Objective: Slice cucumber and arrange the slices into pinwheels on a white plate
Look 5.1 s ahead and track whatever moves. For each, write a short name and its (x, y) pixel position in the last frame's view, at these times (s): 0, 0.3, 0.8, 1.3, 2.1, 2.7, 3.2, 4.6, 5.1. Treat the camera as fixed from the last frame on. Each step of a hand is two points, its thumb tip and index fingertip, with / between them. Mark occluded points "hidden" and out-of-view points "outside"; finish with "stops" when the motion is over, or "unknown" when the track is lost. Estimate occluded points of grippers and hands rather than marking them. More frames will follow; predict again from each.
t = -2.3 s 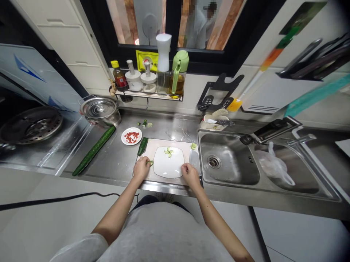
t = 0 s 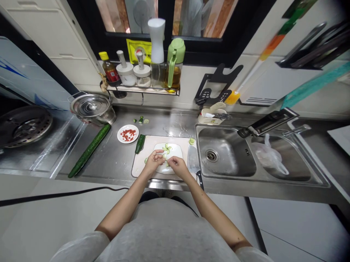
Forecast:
thin cucumber slice: (166, 162) (173, 160) (177, 154) stops
left hand: (167, 159)/(164, 152) (173, 160)/(171, 153) (175, 157)/(177, 151) (176, 156)/(177, 154) (176, 156)/(176, 154) (176, 156)/(176, 153) (148, 156)/(147, 153) (149, 161)/(147, 158) (148, 161)/(148, 159)
right hand: (168, 160)/(168, 163) (174, 161)/(175, 165) (179, 158)/(179, 159) (180, 161)/(179, 160) (179, 161)/(179, 161) (181, 160)/(180, 158) (190, 158)/(188, 155) (182, 164)/(180, 160) (182, 162)/(181, 158)

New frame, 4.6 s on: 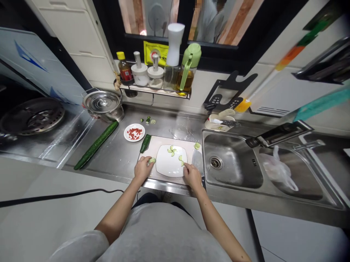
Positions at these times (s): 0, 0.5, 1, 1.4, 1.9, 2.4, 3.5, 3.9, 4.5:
thin cucumber slice: (153, 160) (152, 160) (152, 161) (153, 158) (165, 164) (170, 160) (177, 171) (182, 161) (182, 159)
left hand: (153, 162)/(151, 158) (152, 161)/(152, 159) (151, 162)/(152, 160) (152, 159)/(150, 156) (166, 163)/(165, 155) (167, 158)/(170, 158) (178, 171)/(176, 167) (181, 162)/(180, 160) (180, 161)/(179, 160)
right hand: (186, 168)/(184, 163) (187, 166)/(185, 162) (184, 164)/(182, 161) (181, 162)/(178, 159) (167, 162)/(166, 162) (172, 160)/(171, 160) (180, 169)/(183, 173) (184, 161)/(186, 163) (184, 160)/(185, 160)

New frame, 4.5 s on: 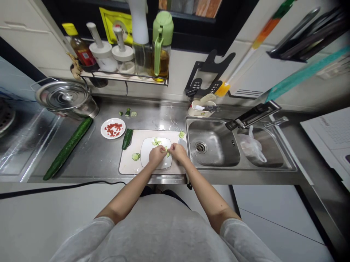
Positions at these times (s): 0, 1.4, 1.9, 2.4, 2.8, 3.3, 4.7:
thin cucumber slice: hidden hidden (137, 156) (135, 156) (135, 156) (142, 159) (154, 160)
left hand: (166, 152)/(165, 151) (166, 151)/(165, 151) (135, 152)/(135, 150) (135, 157)/(133, 154) (135, 155)/(135, 154) (140, 154)/(141, 153) (152, 159)/(155, 153)
right hand: (169, 150)/(171, 150) (172, 148)/(174, 150) (181, 149)/(181, 150) (169, 153)/(168, 154) (153, 157)/(153, 156) (145, 157)/(145, 159) (157, 161)/(157, 164)

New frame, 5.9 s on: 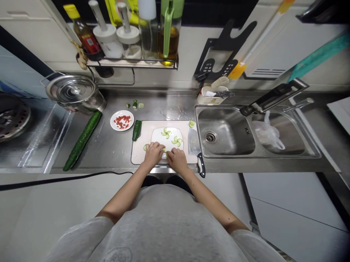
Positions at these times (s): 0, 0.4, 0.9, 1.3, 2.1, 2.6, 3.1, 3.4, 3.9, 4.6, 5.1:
thin cucumber slice: hidden hidden hidden (147, 147) (148, 146) (147, 146) (156, 146) (158, 146) (157, 144) (158, 143) (164, 149)
left hand: (163, 150)/(165, 148) (163, 150)/(165, 147) (156, 145)/(157, 141) (132, 148)/(132, 145) (147, 147)/(145, 147) (147, 143)/(144, 143) (154, 143)/(154, 143) (155, 142)/(158, 143) (157, 144)/(155, 139) (160, 145)/(158, 136) (164, 151)/(163, 148)
right hand: (168, 155)/(168, 155) (168, 155)/(168, 155) (173, 152)/(171, 147) (192, 146)/(190, 142) (183, 149)/(181, 146) (172, 145)/(170, 142) (158, 144)/(158, 145) (160, 144)/(159, 144) (161, 146)/(161, 147) (163, 145)/(164, 146) (167, 149)/(168, 150)

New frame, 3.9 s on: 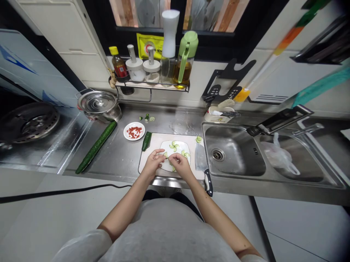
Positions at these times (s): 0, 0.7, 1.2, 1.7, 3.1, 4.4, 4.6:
thin cucumber slice: (166, 156) (167, 155) (171, 161) (172, 163) stops
left hand: (167, 156)/(164, 150) (169, 156)/(167, 148) (171, 163)/(170, 161) (171, 164)/(170, 163) (173, 163)/(171, 163) (155, 160)/(153, 158) (155, 160)/(153, 157)
right hand: (170, 157)/(169, 159) (172, 157)/(172, 158) (174, 162)/(175, 163) (174, 163)/(175, 164) (177, 163)/(178, 163) (189, 163)/(187, 166) (188, 163)/(186, 166)

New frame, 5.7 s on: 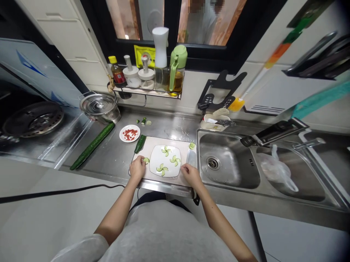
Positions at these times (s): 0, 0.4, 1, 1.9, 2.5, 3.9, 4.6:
thin cucumber slice: (146, 160) (146, 161) (154, 163) (154, 157) stops
left hand: (144, 162)/(144, 159) (143, 162)/(143, 161) (154, 161)/(153, 156) (155, 157)/(153, 152) (154, 156)/(155, 149) (154, 156)/(157, 153) (138, 156)/(138, 154)
right hand: (182, 167)/(181, 170) (179, 165)/(178, 167) (163, 161)/(162, 160) (157, 159)/(156, 160) (157, 157)/(156, 160) (157, 159)/(157, 159) (174, 156)/(173, 157)

